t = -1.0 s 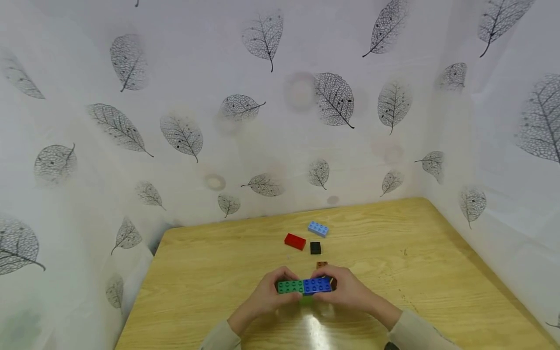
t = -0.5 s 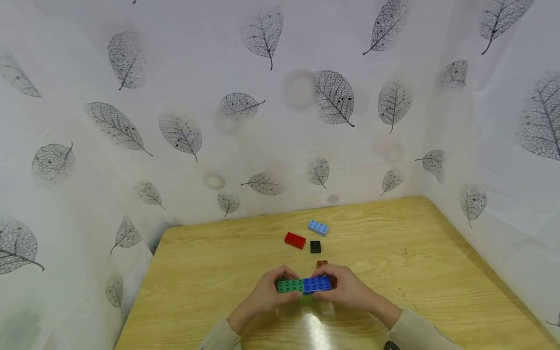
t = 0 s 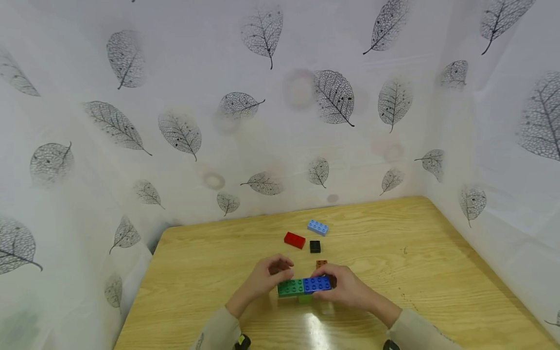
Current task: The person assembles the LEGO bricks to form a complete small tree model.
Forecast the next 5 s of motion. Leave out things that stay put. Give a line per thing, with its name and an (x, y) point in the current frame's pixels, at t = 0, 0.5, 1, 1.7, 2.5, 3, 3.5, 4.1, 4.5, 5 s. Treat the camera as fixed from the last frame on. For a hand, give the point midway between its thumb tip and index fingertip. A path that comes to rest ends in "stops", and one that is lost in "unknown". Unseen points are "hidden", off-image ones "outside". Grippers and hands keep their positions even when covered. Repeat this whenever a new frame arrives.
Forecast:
red LEGO brick: (294, 240) (294, 240) (294, 240) (297, 240) (291, 242) (293, 247) (297, 262) (296, 279) stops
left hand: (293, 269) (285, 244) (288, 237) (292, 243) (286, 247) (287, 252) (290, 267) (290, 283) (290, 286) (291, 288)

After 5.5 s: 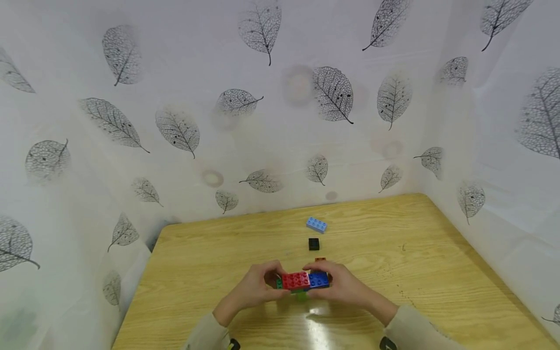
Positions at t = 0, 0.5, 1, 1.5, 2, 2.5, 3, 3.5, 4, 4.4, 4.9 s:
right hand: (305, 282) (303, 281) (303, 281) (300, 280) (302, 278) (303, 278) (303, 280) (319, 260) (322, 261) stops

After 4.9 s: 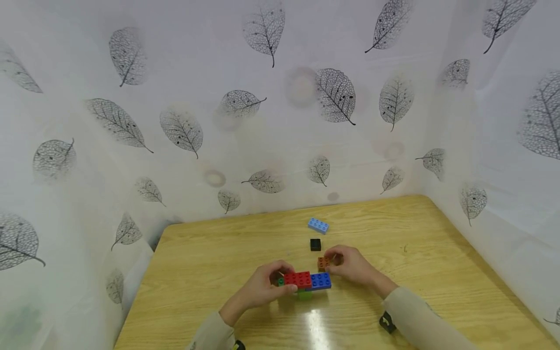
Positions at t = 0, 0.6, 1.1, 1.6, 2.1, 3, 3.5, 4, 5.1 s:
small orange LEGO brick: (324, 263) (319, 259) (317, 266) (317, 274) stops
right hand: (325, 264) (321, 261) (319, 268) (318, 276) (318, 278) (318, 281) (317, 280) (319, 259) (326, 227)

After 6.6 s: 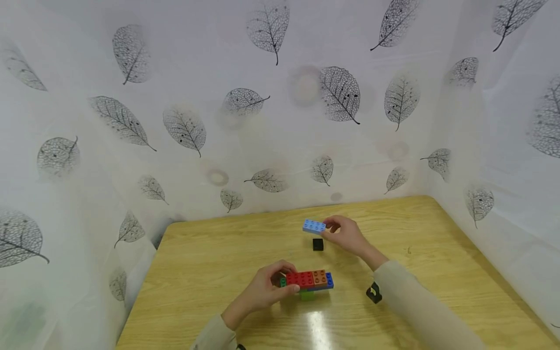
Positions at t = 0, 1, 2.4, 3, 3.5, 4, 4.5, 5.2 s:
light blue LEGO brick: (314, 227) (308, 259) (307, 274) stops
right hand: (323, 229) (316, 261) (315, 275) stops

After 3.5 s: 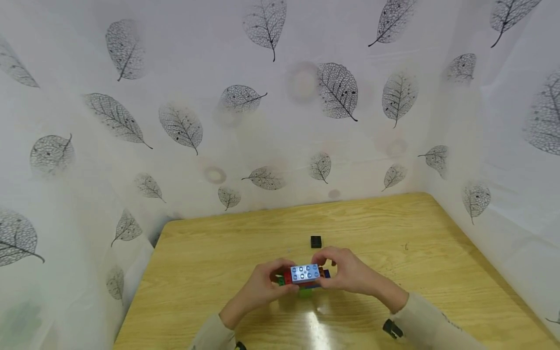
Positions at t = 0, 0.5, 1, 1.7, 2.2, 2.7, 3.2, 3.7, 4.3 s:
right hand: (313, 275) (313, 275) (313, 276) (313, 276) (313, 277) (310, 258) (313, 240) (316, 242) (317, 243)

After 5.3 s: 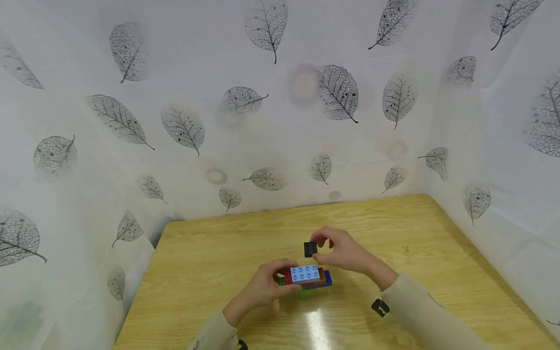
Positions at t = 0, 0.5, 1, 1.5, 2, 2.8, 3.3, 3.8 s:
green and blue LEGO tree base with lime trunk: (306, 290) (306, 290) (305, 289) (305, 289) (306, 289) (302, 281) (299, 262) (298, 251)
red LEGO brick: (289, 278) (289, 278) (288, 277) (288, 277) (289, 277) (286, 267) (295, 250) (291, 239)
small orange LEGO brick: (321, 275) (322, 279) (320, 270) (320, 270) (321, 271) (318, 263) (311, 248) (308, 237)
light blue LEGO brick: (304, 273) (304, 275) (299, 275) (297, 274) (298, 275) (301, 265) (296, 243) (295, 231)
small black LEGO brick: (311, 249) (308, 259) (304, 268) (303, 270) (304, 270) (301, 257) (296, 234) (294, 225)
left hand: (301, 278) (301, 278) (300, 278) (300, 278) (300, 278) (297, 266) (291, 246) (291, 239)
right hand: (311, 251) (309, 262) (306, 271) (307, 273) (307, 273) (306, 259) (305, 248) (305, 239)

